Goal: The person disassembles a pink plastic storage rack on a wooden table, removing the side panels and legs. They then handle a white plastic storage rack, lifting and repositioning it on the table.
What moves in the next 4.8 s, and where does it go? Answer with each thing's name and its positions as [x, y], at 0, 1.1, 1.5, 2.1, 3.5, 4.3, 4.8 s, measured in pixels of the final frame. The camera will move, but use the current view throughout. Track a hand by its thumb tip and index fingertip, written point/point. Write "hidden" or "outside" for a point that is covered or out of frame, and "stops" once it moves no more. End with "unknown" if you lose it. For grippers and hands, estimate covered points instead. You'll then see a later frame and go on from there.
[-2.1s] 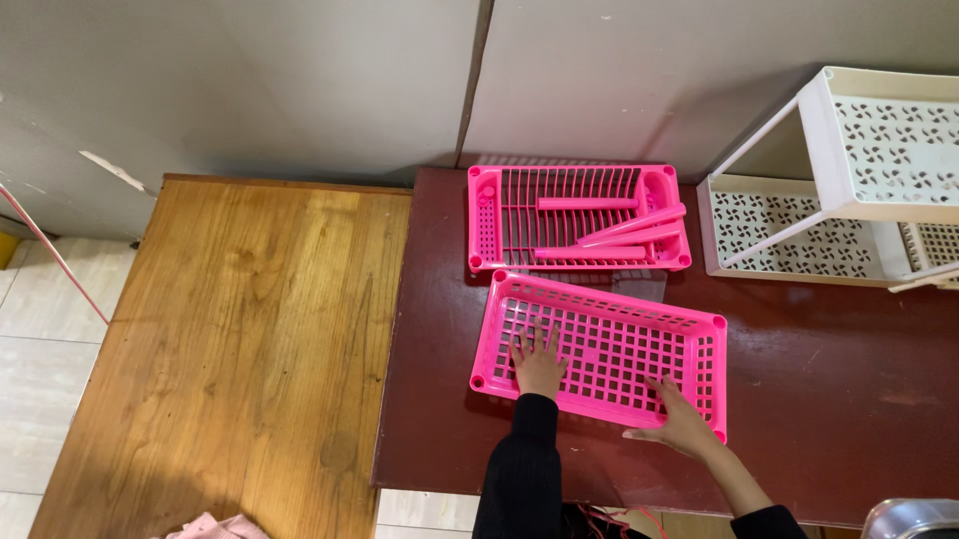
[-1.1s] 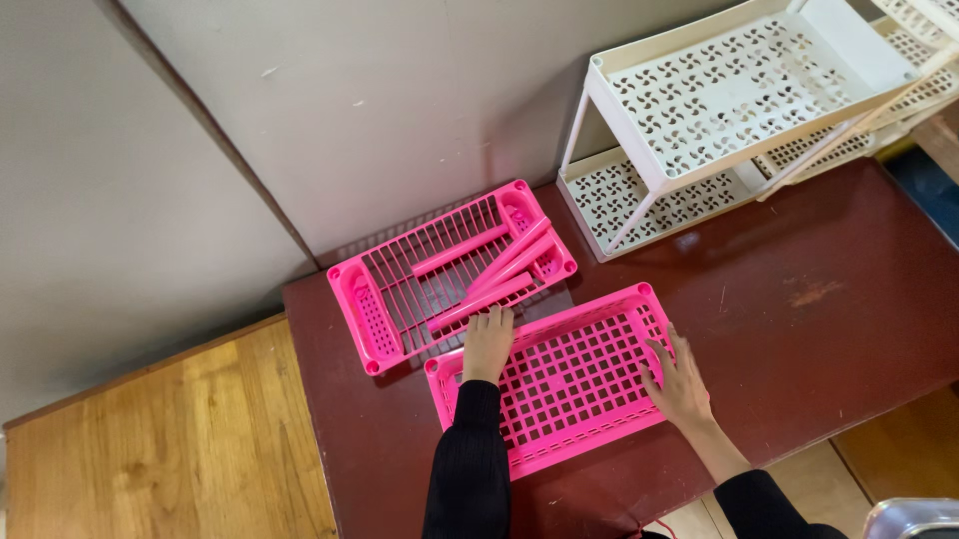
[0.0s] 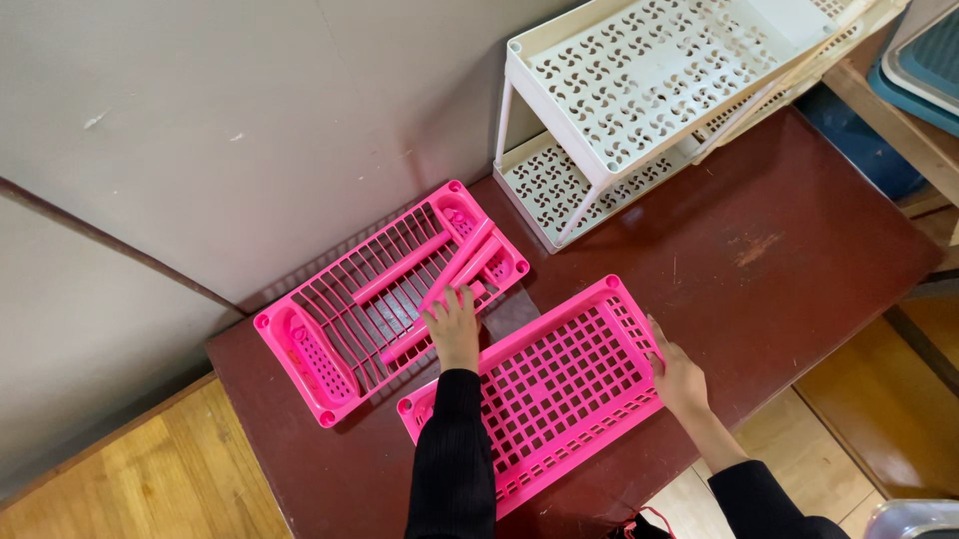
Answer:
pink perforated plastic basket tray: [536, 394] [475, 355] [418, 328] [390, 309] [398, 295] stops
small gray-brown folded cloth: [512, 311] [512, 311] [512, 311] [512, 311] [524, 327] [577, 345] [577, 345]
left hand: [471, 313]/[459, 286] [422, 309]/[424, 294] [372, 270]/[368, 258] [365, 252]/[338, 229] [534, 352]/[518, 332] [639, 299]/[642, 261] [648, 264]/[652, 224]
right hand: [653, 355]/[654, 317] [610, 324]/[615, 311] [581, 322]/[571, 302] [550, 328]/[558, 285] [639, 334]/[630, 318] [764, 315]/[763, 290] [761, 272]/[752, 240]

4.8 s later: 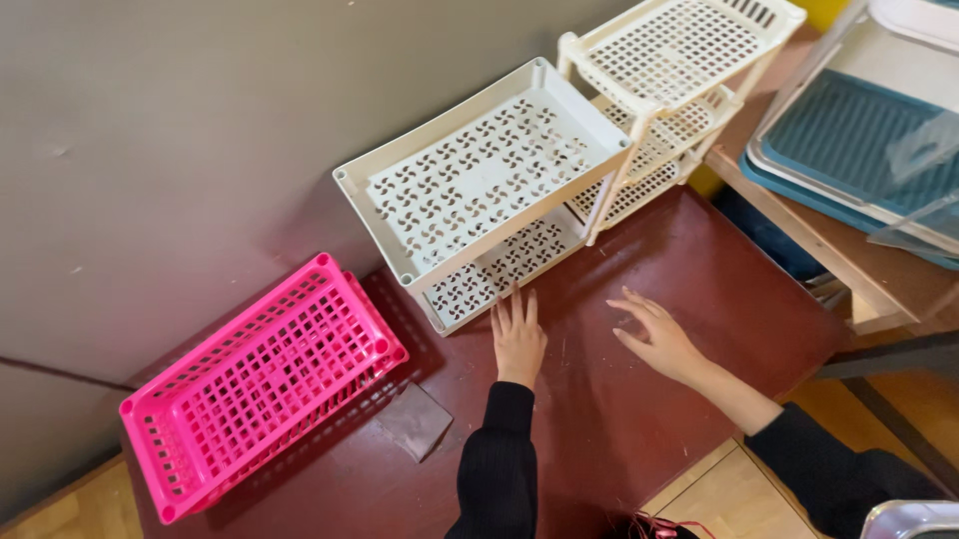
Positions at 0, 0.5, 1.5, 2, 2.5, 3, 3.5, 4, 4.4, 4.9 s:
white two-tier rack with pinwheel holes: [479, 189] [479, 189] [537, 241] [539, 241] [536, 254] [546, 241] [552, 253] [538, 271] [538, 274] [560, 271]
left hand: [533, 325]/[529, 288] [502, 311]/[502, 279] [437, 334]/[436, 337] [440, 338]/[450, 357] [422, 338]/[422, 338] [449, 350]/[453, 358] [526, 319]/[570, 268] [672, 282]/[671, 278] [703, 266]/[682, 283] [729, 259]/[703, 282]
right hand: [620, 333]/[614, 302] [604, 285]/[602, 240] [589, 298]/[600, 271] [569, 311]/[593, 286] [559, 323]/[588, 298] [573, 311]/[598, 284] [614, 318]/[613, 274] [644, 312]/[634, 298] [640, 292]/[641, 297] [666, 290]/[673, 303]

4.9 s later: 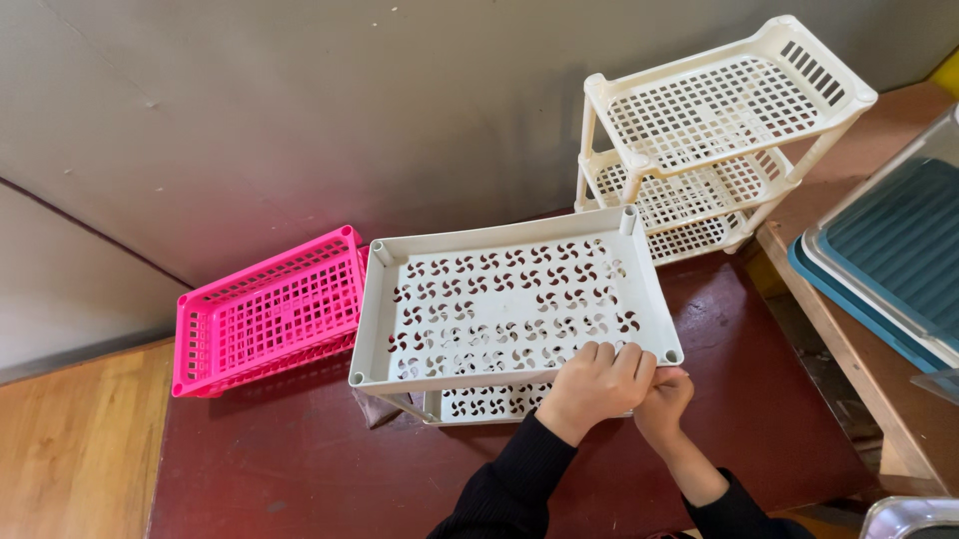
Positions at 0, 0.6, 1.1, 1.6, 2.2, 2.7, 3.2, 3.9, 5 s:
white two-tier rack with pinwheel holes: [509, 313] [500, 314] [502, 318] [506, 314] [493, 322] [497, 322] [482, 322] [487, 296] [503, 319]
left hand: [663, 358]/[625, 373] [660, 356]/[612, 371] [641, 361]/[616, 378] [660, 366]/[619, 379] [647, 388]/[599, 389] [627, 378]/[585, 389] [551, 372]/[530, 412] [460, 355]/[440, 366] [605, 452]/[566, 451]
right hand: [639, 362]/[640, 379] [641, 353]/[640, 377] [639, 377]/[641, 385] [644, 380]/[644, 386] [681, 355]/[644, 344] [645, 311]/[638, 307] [613, 287]/[608, 254] [601, 342]/[597, 341] [605, 401]/[602, 407]

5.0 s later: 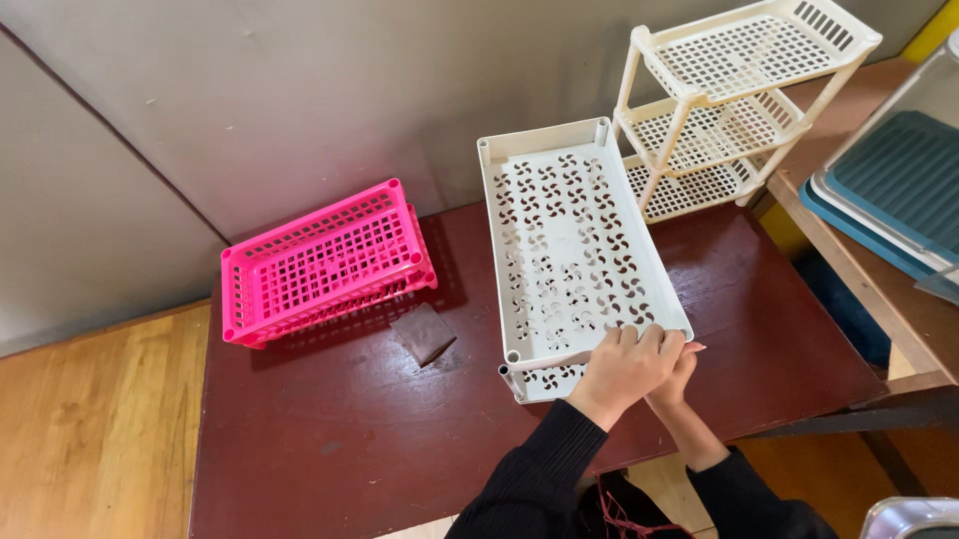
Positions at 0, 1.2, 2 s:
white two-tier rack with pinwheel holes: [572, 255] [520, 237] [538, 222]
left hand: [695, 344]/[656, 348] [626, 311]/[585, 327] [626, 303]/[580, 322]
right hand: [659, 338]/[653, 348] [614, 308]/[614, 323] [613, 326]/[608, 338]

